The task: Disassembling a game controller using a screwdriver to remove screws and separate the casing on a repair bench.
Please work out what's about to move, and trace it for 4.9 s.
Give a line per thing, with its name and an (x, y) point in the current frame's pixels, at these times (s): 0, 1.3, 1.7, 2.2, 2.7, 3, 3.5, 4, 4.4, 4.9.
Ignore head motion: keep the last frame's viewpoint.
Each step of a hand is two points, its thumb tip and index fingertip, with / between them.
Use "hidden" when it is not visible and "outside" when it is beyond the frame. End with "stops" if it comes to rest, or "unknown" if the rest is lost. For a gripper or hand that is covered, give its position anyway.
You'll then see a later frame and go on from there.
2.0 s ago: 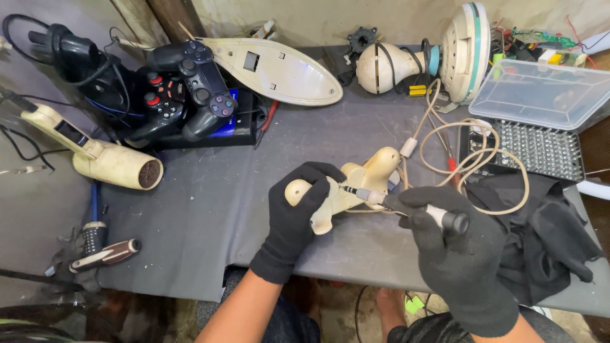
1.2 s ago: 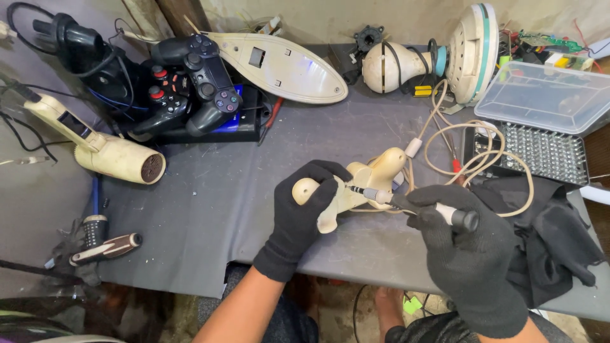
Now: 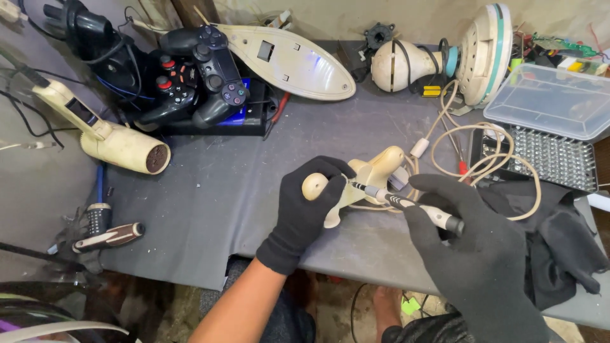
left hand: (341, 178)/(345, 183) (341, 180)/(343, 186) (342, 180)/(345, 187) (343, 185)/(340, 180) (340, 190)/(338, 183) (341, 193)/(338, 187) stops
right hand: (415, 209)/(424, 179) (417, 211)/(415, 182) (421, 200)/(420, 180) (414, 199)/(423, 175) (407, 206)/(416, 169) (409, 205)/(418, 170) (411, 207)/(416, 176) (409, 206)/(414, 175) (405, 209)/(409, 183) (405, 216)/(396, 199)

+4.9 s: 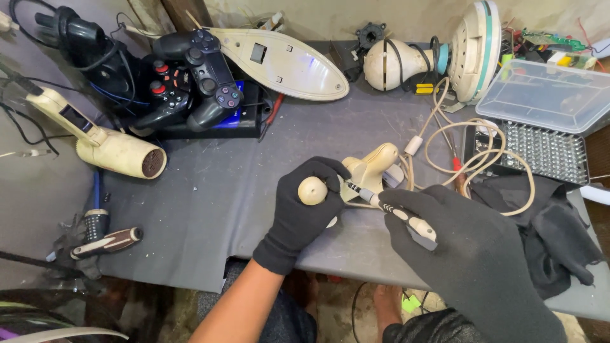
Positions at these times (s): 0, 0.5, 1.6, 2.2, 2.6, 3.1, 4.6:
left hand: (338, 196)/(335, 191) (336, 181)/(333, 176) (334, 175)/(328, 171) (332, 179)/(331, 174) stops
right hand: (398, 213)/(388, 197) (396, 192)/(393, 176) (385, 195)/(382, 160) (386, 193)/(381, 166) (389, 188)/(391, 161) (388, 189)/(390, 169) (382, 188)/(382, 170)

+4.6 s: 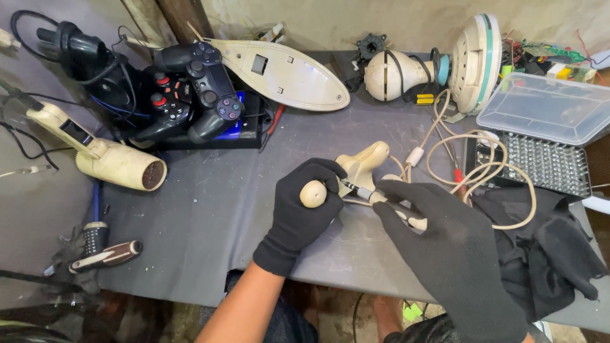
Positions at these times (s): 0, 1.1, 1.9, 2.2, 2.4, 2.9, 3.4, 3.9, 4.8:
right hand: (385, 203)/(385, 185) (382, 203)/(378, 178) (388, 203)/(390, 171) (385, 203)/(376, 181) (383, 205)/(387, 178) (380, 205)/(384, 177) (385, 203)/(380, 182) stops

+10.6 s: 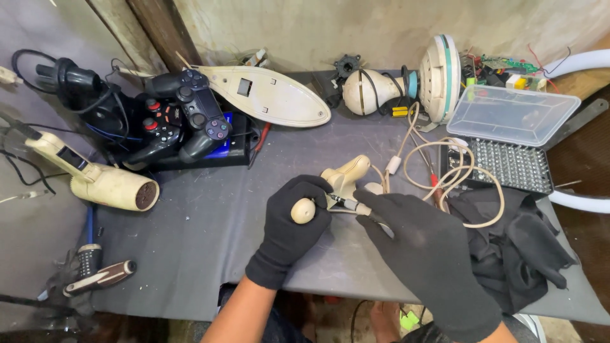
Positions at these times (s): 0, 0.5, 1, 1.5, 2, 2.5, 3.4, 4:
left hand: (321, 209)/(323, 207) (326, 209)/(326, 207) (329, 208)/(330, 205) (329, 215)/(329, 209) (329, 211)/(322, 166) (330, 211)/(325, 176) (331, 200)/(332, 170) (310, 199)/(314, 174)
right hand: (368, 213)/(360, 193) (370, 212)/(371, 192) (383, 209)/(375, 187) (378, 214)/(380, 191) (377, 216)/(379, 190) (383, 220)/(380, 196) (381, 217)/(384, 183) (363, 216)/(363, 184)

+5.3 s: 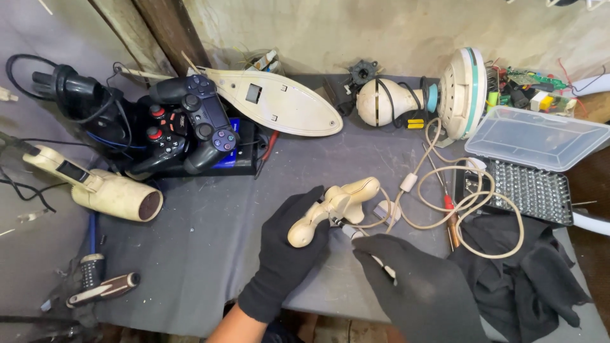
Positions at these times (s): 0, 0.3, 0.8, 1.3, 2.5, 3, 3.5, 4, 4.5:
left hand: (320, 221)/(320, 191) (326, 217)/(320, 189) (323, 214)/(321, 190) (322, 212)/(322, 189) (318, 205)/(316, 184) stops
right hand: (363, 258)/(364, 240) (375, 246)/(368, 239) (367, 242)/(365, 228) (365, 240)/(363, 215) (366, 219)/(361, 200) (358, 232)/(362, 200) (353, 229)/(357, 203) (356, 228)/(350, 204) (372, 226)/(347, 208)

